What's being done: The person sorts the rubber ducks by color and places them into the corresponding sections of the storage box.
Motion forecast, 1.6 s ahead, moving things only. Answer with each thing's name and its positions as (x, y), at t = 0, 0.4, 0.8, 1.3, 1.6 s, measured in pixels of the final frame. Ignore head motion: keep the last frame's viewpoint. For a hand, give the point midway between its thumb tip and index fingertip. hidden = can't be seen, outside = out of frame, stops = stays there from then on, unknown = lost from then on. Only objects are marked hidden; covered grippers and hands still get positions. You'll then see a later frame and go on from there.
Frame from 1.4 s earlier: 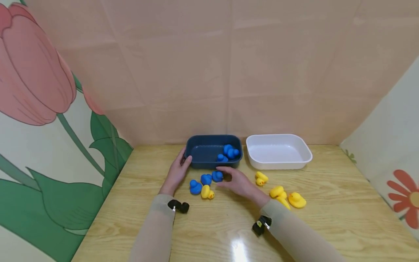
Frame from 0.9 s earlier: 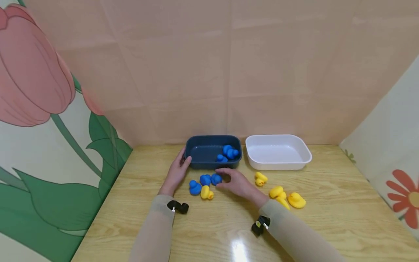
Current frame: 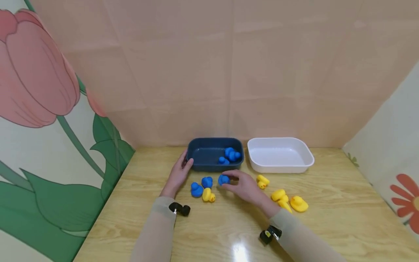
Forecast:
blue rubber duck: (224, 180) (228, 167) (229, 155) (229, 148) (229, 148)
right hand: (229, 180) (233, 167) (235, 156) (235, 148) (235, 148)

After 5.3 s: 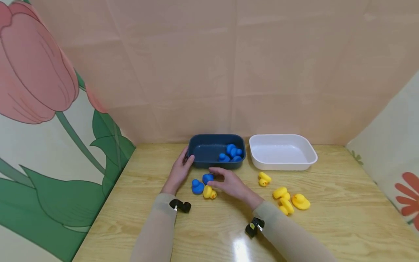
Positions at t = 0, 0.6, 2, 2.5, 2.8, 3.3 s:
blue rubber duck: (208, 178) (208, 178) (217, 169) (223, 157) (226, 151) (232, 144)
right hand: (216, 175) (216, 175) (223, 168) (232, 155) (234, 150) (239, 142)

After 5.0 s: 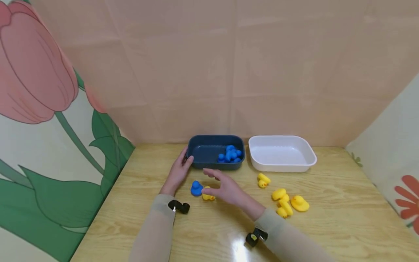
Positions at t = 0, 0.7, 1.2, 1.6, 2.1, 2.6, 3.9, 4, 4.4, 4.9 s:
blue rubber duck: (196, 189) (196, 189) (196, 189) (196, 189) (197, 189) (198, 187) (219, 156) (220, 154) (223, 148) (226, 144)

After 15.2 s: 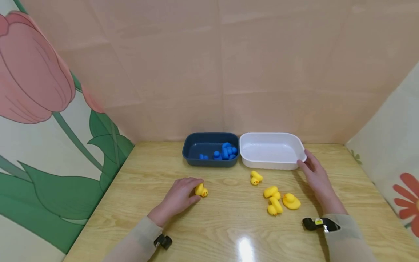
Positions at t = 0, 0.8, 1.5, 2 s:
yellow rubber duck: (202, 190) (205, 188) (218, 177) (227, 167)
left hand: (210, 190) (215, 188) (229, 178) (238, 168)

